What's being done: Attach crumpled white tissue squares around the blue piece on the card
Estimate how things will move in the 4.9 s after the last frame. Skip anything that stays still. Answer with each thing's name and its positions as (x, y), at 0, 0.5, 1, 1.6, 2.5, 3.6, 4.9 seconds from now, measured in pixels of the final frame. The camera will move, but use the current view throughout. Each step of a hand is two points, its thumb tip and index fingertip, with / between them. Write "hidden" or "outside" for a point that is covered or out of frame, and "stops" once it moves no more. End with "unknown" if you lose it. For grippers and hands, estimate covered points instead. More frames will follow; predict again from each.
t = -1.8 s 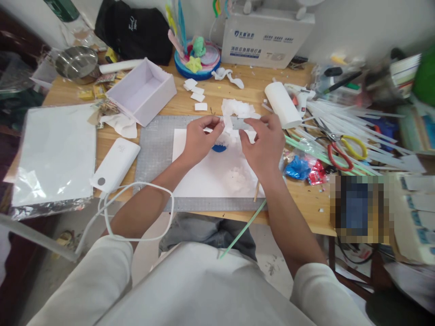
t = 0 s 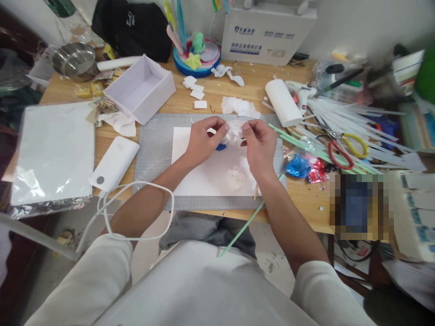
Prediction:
small white tissue square: (234, 132) (230, 121) (234, 123) (233, 126) (223, 121) (237, 128) (233, 137)
torn white tissue scrap: hidden hidden hidden hidden (256, 96) (254, 110) (254, 110)
left hand: (229, 126)/(225, 134) (227, 119)/(223, 128) (236, 127)/(229, 134) (236, 130)/(230, 138) (219, 123)/(222, 120) (234, 129)/(233, 133) (229, 127)/(233, 131)
right hand: (243, 124)/(241, 131) (251, 120)/(247, 127) (239, 126)/(237, 128) (236, 128)/(236, 128) (261, 96)/(254, 91) (241, 134)/(247, 123) (241, 140)/(232, 144)

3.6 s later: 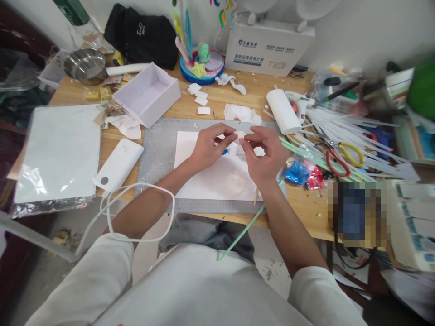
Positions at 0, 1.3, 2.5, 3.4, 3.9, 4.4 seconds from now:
small white tissue square: (239, 135) (236, 143) (238, 135) stops
right hand: (243, 140)/(249, 130) (243, 146)/(234, 150) (239, 137)/(238, 137) (240, 137)/(240, 138) stops

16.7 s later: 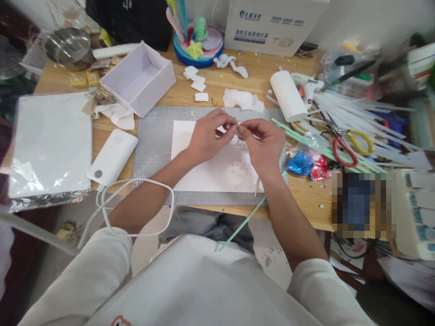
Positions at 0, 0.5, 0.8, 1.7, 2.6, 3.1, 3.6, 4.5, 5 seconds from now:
right hand: (237, 126)/(239, 129) (237, 126)/(240, 128) (239, 126)/(240, 128) (250, 123)/(248, 121) (240, 125)/(240, 124) (240, 126)/(240, 127) stops

